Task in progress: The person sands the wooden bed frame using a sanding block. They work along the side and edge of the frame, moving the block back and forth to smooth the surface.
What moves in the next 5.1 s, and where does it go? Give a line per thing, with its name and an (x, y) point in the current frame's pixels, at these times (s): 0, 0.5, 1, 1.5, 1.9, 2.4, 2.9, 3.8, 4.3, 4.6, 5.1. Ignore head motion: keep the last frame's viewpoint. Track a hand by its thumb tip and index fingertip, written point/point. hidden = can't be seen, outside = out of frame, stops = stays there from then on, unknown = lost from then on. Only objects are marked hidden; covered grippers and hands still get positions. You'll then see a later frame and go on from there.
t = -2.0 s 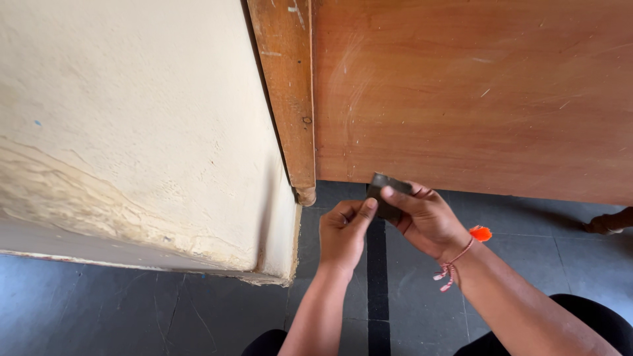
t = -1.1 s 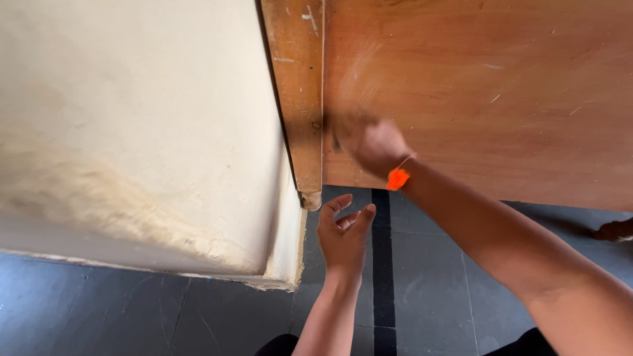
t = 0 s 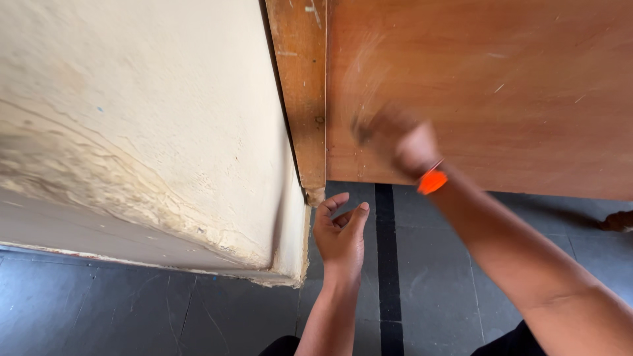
dark folded sandpaper: (362, 131) (392, 111) (359, 165) (363, 157) (365, 139) (405, 116) (372, 170) (469, 228) (498, 238) (505, 244) (507, 247)
left hand: (365, 205)/(347, 197) (363, 206)/(345, 198) (363, 204)/(346, 196) (365, 206)/(349, 198) (368, 207)/(350, 199) (371, 208)/(354, 199) (375, 207)/(357, 198) (369, 198)/(363, 194) stops
right hand: (376, 121)/(372, 116) (382, 124)/(375, 123) (369, 161)/(368, 162) (370, 155)/(363, 145) (369, 138)/(365, 139) (392, 123)/(393, 129) (381, 159)/(381, 157) (483, 218)/(458, 208) (489, 213)/(480, 214) (490, 219)/(487, 220) (489, 221)/(489, 224)

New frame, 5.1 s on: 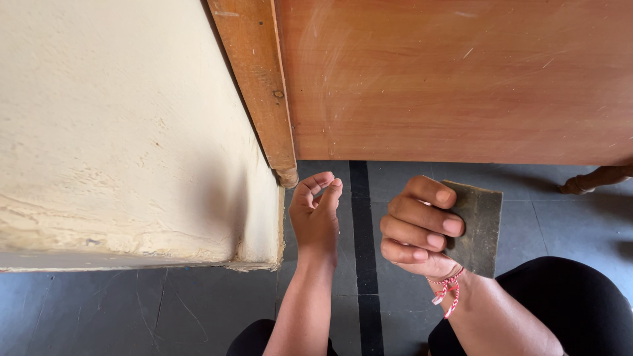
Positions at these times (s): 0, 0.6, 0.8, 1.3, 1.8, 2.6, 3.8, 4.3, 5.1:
dark folded sandpaper: (473, 226) (472, 230) (472, 231) (470, 231) (466, 231) hidden (333, 21) outside (393, 166)
left hand: (336, 180)/(330, 177) (337, 181)/(331, 178) (337, 181)/(331, 178) (337, 182)/(331, 178) (336, 182)/(331, 178) (338, 181)/(331, 177) (307, 189)/(299, 184) (312, 189)/(304, 183) (337, 179)/(336, 179)

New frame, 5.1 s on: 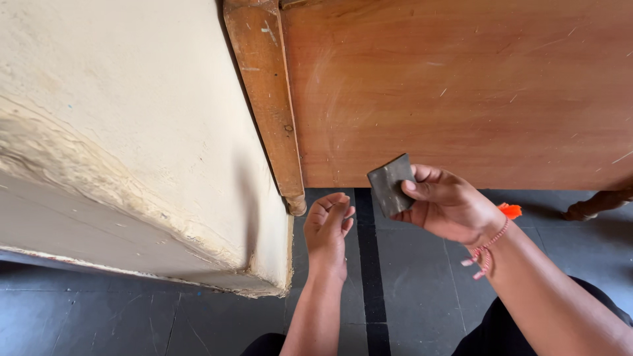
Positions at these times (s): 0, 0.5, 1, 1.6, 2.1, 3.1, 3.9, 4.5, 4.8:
dark folded sandpaper: (392, 185) (407, 191) (391, 198) (496, 71) (515, 115) (551, 100) (532, 62) (528, 51) (527, 51)
left hand: (344, 198)/(343, 199) (347, 202)/(352, 205) (390, 218)/(385, 218) (360, 210)/(334, 200) (364, 209)/(346, 204) (416, 23)/outside (414, 29)/outside stops
right hand: (406, 180)/(391, 178) (425, 191)/(411, 187) (403, 200)/(392, 196) (480, 85)/(479, 94) (514, 119)/(513, 112) (552, 92)/(552, 90) (523, 47)/(552, 49) (524, 33)/(541, 53) (526, 36)/(541, 56)

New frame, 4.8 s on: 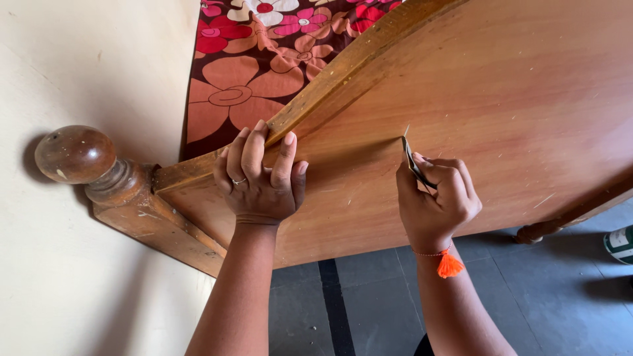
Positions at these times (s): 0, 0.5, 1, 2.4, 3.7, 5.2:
dark folded sandpaper: (416, 165) (417, 162) (422, 153) (414, 157) (456, 136) (432, 262)
right hand: (414, 148)/(427, 172) (416, 148)/(428, 167) (422, 147)/(430, 166) (413, 152)/(422, 175) (425, 131)/(440, 160) (432, 254)/(435, 252)

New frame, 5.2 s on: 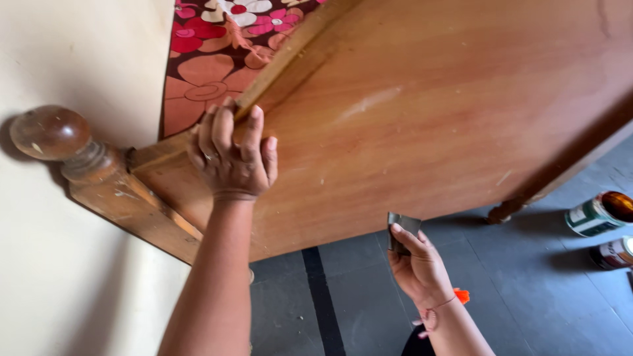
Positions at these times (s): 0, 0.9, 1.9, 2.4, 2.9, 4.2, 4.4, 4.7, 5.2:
dark folded sandpaper: (404, 231) (351, 183) (367, 210) (412, 240) (345, 208) (440, 129) (389, 158) (390, 160) (411, 144)
left hand: (270, 138)/(254, 107) (245, 167)/(224, 137) (244, 167)/(219, 135) (247, 164)/(219, 133) (246, 166)/(222, 135) (345, 109)/(362, 71) (342, 110)/(358, 72) stops
right hand: (403, 224)/(406, 222) (347, 188)/(350, 191) (360, 215)/(362, 213) (416, 243)/(404, 235) (344, 205)/(353, 202) (425, 137)/(437, 136) (406, 143)/(408, 144) (408, 140)/(410, 148) (414, 132)/(422, 137)

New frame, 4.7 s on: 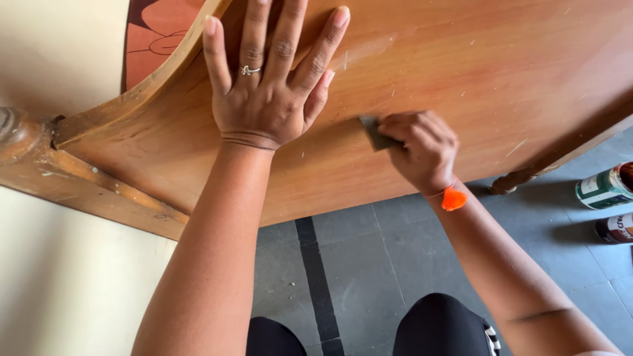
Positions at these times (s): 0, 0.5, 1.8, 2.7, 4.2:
dark folded sandpaper: (379, 133) (405, 113) (444, 54) (396, 116) (365, 163)
left hand: (314, 67)/(335, 15) (312, 70)/(335, 14) (296, 60)/outside (322, 79)/(339, 27) (316, 82)/(334, 36)
right hand: (402, 109)/(403, 118) (410, 99)/(419, 104) (402, 65)/(413, 68) (415, 111)/(415, 115) (393, 151)/(381, 155)

